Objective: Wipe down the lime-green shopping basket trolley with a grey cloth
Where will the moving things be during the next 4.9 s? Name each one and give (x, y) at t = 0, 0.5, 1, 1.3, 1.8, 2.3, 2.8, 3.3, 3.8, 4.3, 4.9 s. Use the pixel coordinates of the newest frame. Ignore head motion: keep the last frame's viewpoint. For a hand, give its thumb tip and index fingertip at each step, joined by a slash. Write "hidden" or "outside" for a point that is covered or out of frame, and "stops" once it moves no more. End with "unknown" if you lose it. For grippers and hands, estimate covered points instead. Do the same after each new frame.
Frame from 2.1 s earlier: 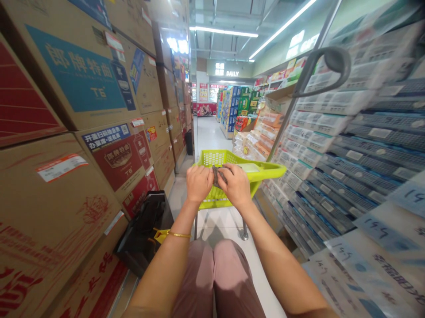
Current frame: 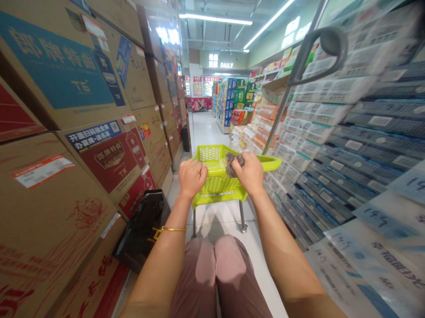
grey cloth: (233, 164) (231, 166) (226, 168) (223, 167) (248, 165) (226, 168) (245, 166) (232, 165) (234, 166) (242, 165) (224, 165)
left hand: (204, 165)/(201, 175) (192, 164)/(192, 174) (216, 162)/(216, 165) stops
right hand: (236, 159)/(237, 164) (235, 161)/(236, 165) (227, 164)/(225, 166) (223, 163)/(221, 165) (251, 163)/(250, 164) (225, 169)/(224, 166) (247, 165)/(246, 165) (234, 167)/(233, 165) (236, 162)/(234, 164) (243, 165)/(242, 164) (222, 165)/(221, 167)

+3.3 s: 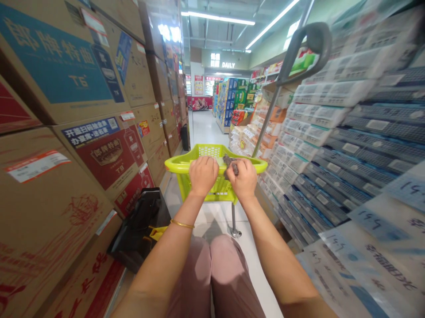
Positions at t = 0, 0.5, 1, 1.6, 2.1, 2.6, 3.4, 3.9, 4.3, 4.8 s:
grey cloth: (230, 165) (232, 166) (240, 165) (222, 165) (250, 163) (219, 166) (243, 167) (233, 166) (242, 171) (247, 169)
left hand: (215, 161)/(214, 165) (218, 161)/(217, 166) (215, 160)/(214, 166) (216, 161)/(214, 166) (214, 160)/(213, 166) (212, 160)/(211, 165) (209, 160)/(208, 163) (227, 163)/(227, 166) stops
right hand: (232, 167)/(231, 165) (234, 162)/(232, 164) (241, 165)/(240, 164) (219, 165)/(218, 166) (253, 163)/(251, 163) (219, 166)/(217, 165) (244, 166)/(244, 168) (233, 167)/(234, 169) (243, 172)/(242, 171) (245, 168)/(244, 170)

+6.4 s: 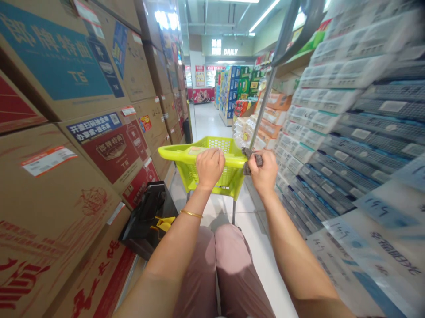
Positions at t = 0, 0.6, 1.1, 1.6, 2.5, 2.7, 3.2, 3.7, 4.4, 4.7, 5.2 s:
grey cloth: (252, 160) (229, 158) (250, 158) (238, 157) (235, 162) (230, 164) (232, 171) (215, 168) (216, 170) (215, 170) (230, 170)
left hand: (222, 153)/(222, 152) (221, 153)/(222, 153) (224, 152)/(223, 151) (222, 153)/(222, 154) (206, 151)/(209, 151) (219, 155)/(223, 154) (214, 158)/(213, 168) (208, 162)/(210, 170) (209, 161)/(210, 170) (208, 162)/(208, 173) (215, 159)/(214, 171)
right hand: (253, 157)/(250, 158) (228, 160)/(228, 160) (251, 157)/(250, 158) (238, 157)/(237, 158) (236, 157)/(236, 162) (228, 160)/(229, 163) (230, 172)/(231, 170) (215, 169)/(215, 166) (216, 170)/(217, 166) (215, 172)/(214, 167) (231, 169)/(229, 166)

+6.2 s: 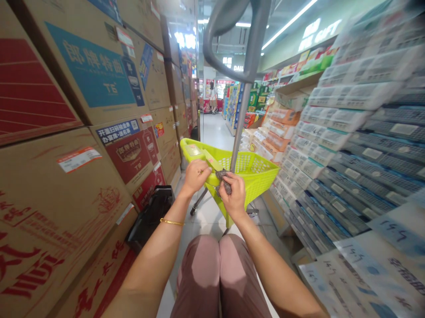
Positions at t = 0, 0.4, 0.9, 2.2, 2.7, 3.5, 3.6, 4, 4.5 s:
lime-green shopping basket trolley: (235, 175) (246, 179) (260, 183) (263, 186) (262, 186) (264, 183) stops
grey cloth: (224, 181) (224, 182) (239, 184) (236, 173) (239, 174) (240, 170) (243, 157) (247, 138) (244, 155)
left hand: (210, 167)/(206, 178) (221, 168)/(219, 176) (228, 168)/(226, 175) (240, 176)/(228, 177) (238, 173)/(228, 178) (227, 159)/(228, 170) (227, 151)/(229, 160) (241, 128)/(243, 128) (238, 139)/(240, 137)
right hand: (223, 184)/(223, 179) (219, 185)/(219, 180) (236, 189)/(236, 184) (251, 180)/(245, 166) (264, 175)/(266, 180) (237, 172)/(244, 163) (240, 158)/(252, 148) (239, 141)/(239, 140) (236, 157)/(238, 151)

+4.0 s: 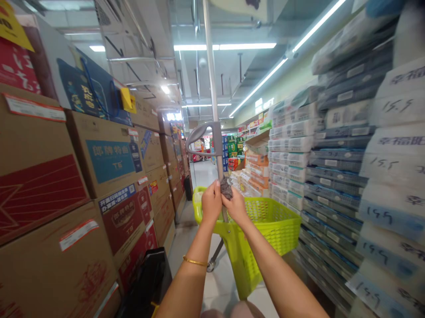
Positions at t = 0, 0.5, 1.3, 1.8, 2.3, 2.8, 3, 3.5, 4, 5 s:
grey cloth: (226, 189) (228, 202) (222, 195) (217, 162) (220, 187) (218, 187) (215, 166) (220, 194) (216, 181) (225, 220)
left hand: (218, 183)/(221, 182) (218, 191)/(221, 188) (215, 202)/(220, 200) (219, 197)/(225, 206) (218, 201)/(223, 205) (217, 201)/(222, 205) (218, 198)/(223, 204) (216, 207)/(220, 212) (219, 212)/(221, 215) (216, 225)/(219, 224)
right hand: (220, 193)/(221, 191) (221, 205)/(223, 199) (219, 196)/(220, 192) (215, 161)/(218, 159) (217, 186)/(219, 184) (215, 184)/(218, 182) (213, 166)/(215, 163) (216, 194)/(217, 190) (214, 182)/(216, 179) (225, 224)/(223, 216)

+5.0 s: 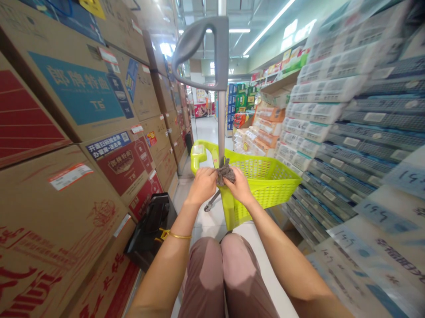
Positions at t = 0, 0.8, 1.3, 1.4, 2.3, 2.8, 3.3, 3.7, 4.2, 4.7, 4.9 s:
lime-green shopping basket trolley: (250, 180) (247, 178) (247, 179) (247, 179) (243, 180) stops
grey cloth: (225, 174) (226, 179) (225, 177) (223, 176) (217, 173) (228, 180) (216, 172) (227, 178) (215, 173) (227, 177) (220, 170)
left hand: (215, 178)/(218, 178) (214, 175)/(216, 175) (217, 175)/(217, 177) (216, 175)/(216, 177) (212, 174)/(212, 177) stops
right hand: (224, 177)/(223, 170) (227, 184)/(226, 171) (221, 179)/(223, 171) (220, 179)/(221, 171) (217, 175)/(218, 173) (228, 179)/(228, 176) (215, 173)/(216, 172) (228, 178)/(227, 176) (214, 173)/(215, 173) (229, 174)/(229, 176) (222, 168)/(223, 170)

